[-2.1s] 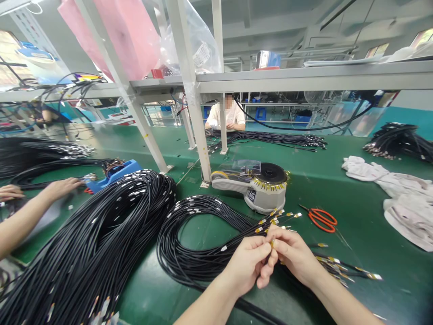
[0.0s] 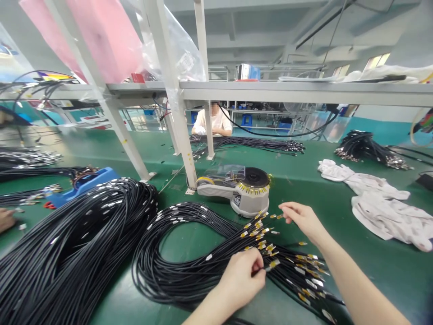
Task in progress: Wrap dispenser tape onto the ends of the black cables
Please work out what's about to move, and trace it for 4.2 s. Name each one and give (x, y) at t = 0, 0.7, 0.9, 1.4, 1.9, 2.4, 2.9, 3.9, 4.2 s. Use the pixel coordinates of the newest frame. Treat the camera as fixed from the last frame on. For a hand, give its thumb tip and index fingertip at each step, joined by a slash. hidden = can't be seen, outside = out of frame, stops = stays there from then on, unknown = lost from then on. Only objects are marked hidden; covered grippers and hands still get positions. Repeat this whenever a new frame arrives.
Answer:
black cable with metal plug: (267, 268) (249, 236) (243, 234) hidden hidden hidden hidden hidden hidden
black cable with metal plug: hidden hidden hidden hidden (254, 252) (239, 230) (237, 235) stops
piece of yellow tape: (273, 265) (252, 233) (246, 230) hidden hidden hidden hidden hidden hidden
piece of yellow tape: hidden (269, 173) (266, 174) (269, 175) (265, 214) (246, 223) (243, 217) (245, 219) (245, 220)
left hand: (260, 273)/(265, 274) (249, 240)/(245, 242) (245, 239)/(242, 240) (263, 272)/(261, 263) (254, 255)/(256, 260) (240, 230)/(241, 235) (237, 237)/(234, 247) stops
right hand: (281, 206)/(279, 207) (269, 169)/(269, 174) (264, 171)/(267, 176) (271, 171)/(272, 174) (269, 207)/(271, 210) (245, 229)/(247, 224) (238, 227)/(244, 217) stops

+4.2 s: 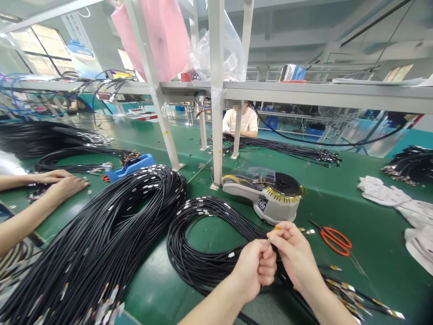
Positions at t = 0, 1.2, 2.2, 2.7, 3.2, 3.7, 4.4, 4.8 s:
black cable with metal plug: (268, 243) (269, 244) (266, 233) stops
piece of yellow tape: (277, 228) (279, 227) (268, 236) (268, 235) (268, 237) (264, 237) (267, 234) (268, 236)
left hand: (269, 247)/(263, 254) (269, 241)/(265, 258) (269, 235)/(266, 239) (271, 237)/(269, 240) (272, 238)/(269, 242) (262, 232)/(260, 246) (266, 235)/(258, 237) (269, 237)/(264, 242)
right hand: (272, 234)/(278, 227) (275, 236)/(280, 229) (270, 234)/(272, 241) (270, 234)/(274, 245) (270, 234)/(274, 245) (266, 238)/(264, 244) (273, 232)/(267, 227) (270, 232)/(269, 239)

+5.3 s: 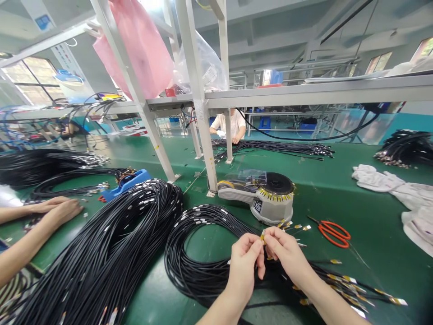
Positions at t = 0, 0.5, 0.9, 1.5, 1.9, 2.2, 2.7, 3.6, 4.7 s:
black cable with metal plug: (262, 239) (276, 257) (258, 240) (260, 241) (263, 244) (262, 242) hidden hidden hidden
piece of yellow tape: (262, 239) (278, 259) (258, 238) (263, 239) (265, 242) (266, 238) hidden hidden hidden
piece of yellow tape: hidden hidden hidden hidden hidden hidden (294, 182) (320, 215) (275, 236)
left hand: (262, 239)/(263, 249) (273, 250)/(275, 264) (258, 234)/(260, 247) (261, 237)/(260, 253) (269, 247)/(271, 263) (263, 248)/(265, 262) (268, 264)/(271, 258) outside (278, 253)/(279, 262)
right hand: (265, 233)/(265, 242) (265, 233)/(266, 242) (266, 236)/(256, 231) (260, 243)/(256, 239) (267, 245)/(272, 258) (277, 230)/(280, 235) (294, 180)/(295, 185) (326, 220)/(320, 216) (279, 240)/(274, 230)

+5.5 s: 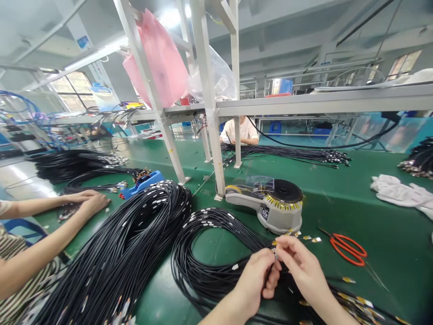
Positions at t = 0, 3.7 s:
black cable with metal plug: (274, 254) (267, 246)
piece of yellow tape: (275, 243) (272, 252)
left hand: (276, 257)/(279, 265) (269, 252)/(268, 248)
right hand: (280, 249)/(276, 242) (276, 255)/(273, 257)

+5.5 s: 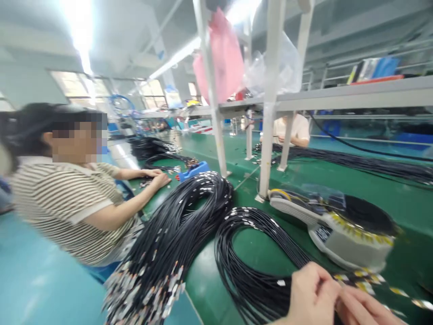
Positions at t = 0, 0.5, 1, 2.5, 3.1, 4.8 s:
black cable with metal plug: (338, 285) (337, 282) (336, 279) (343, 290) outside hidden

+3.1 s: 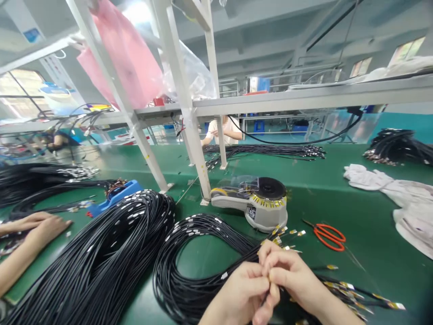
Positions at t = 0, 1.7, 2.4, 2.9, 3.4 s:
black cable with metal plug: hidden outside (275, 268) (266, 260) (269, 265)
piece of yellow tape: hidden (313, 223) (279, 236) (264, 239) (261, 238)
left hand: (273, 274)/(276, 298) outside (276, 270)/(275, 271) (268, 262)/(266, 267) (271, 267)/(269, 272)
right hand: (270, 270)/(267, 272) (318, 229)/(315, 224) (279, 257)/(280, 236) (268, 260)/(267, 239) (271, 271)/(264, 239)

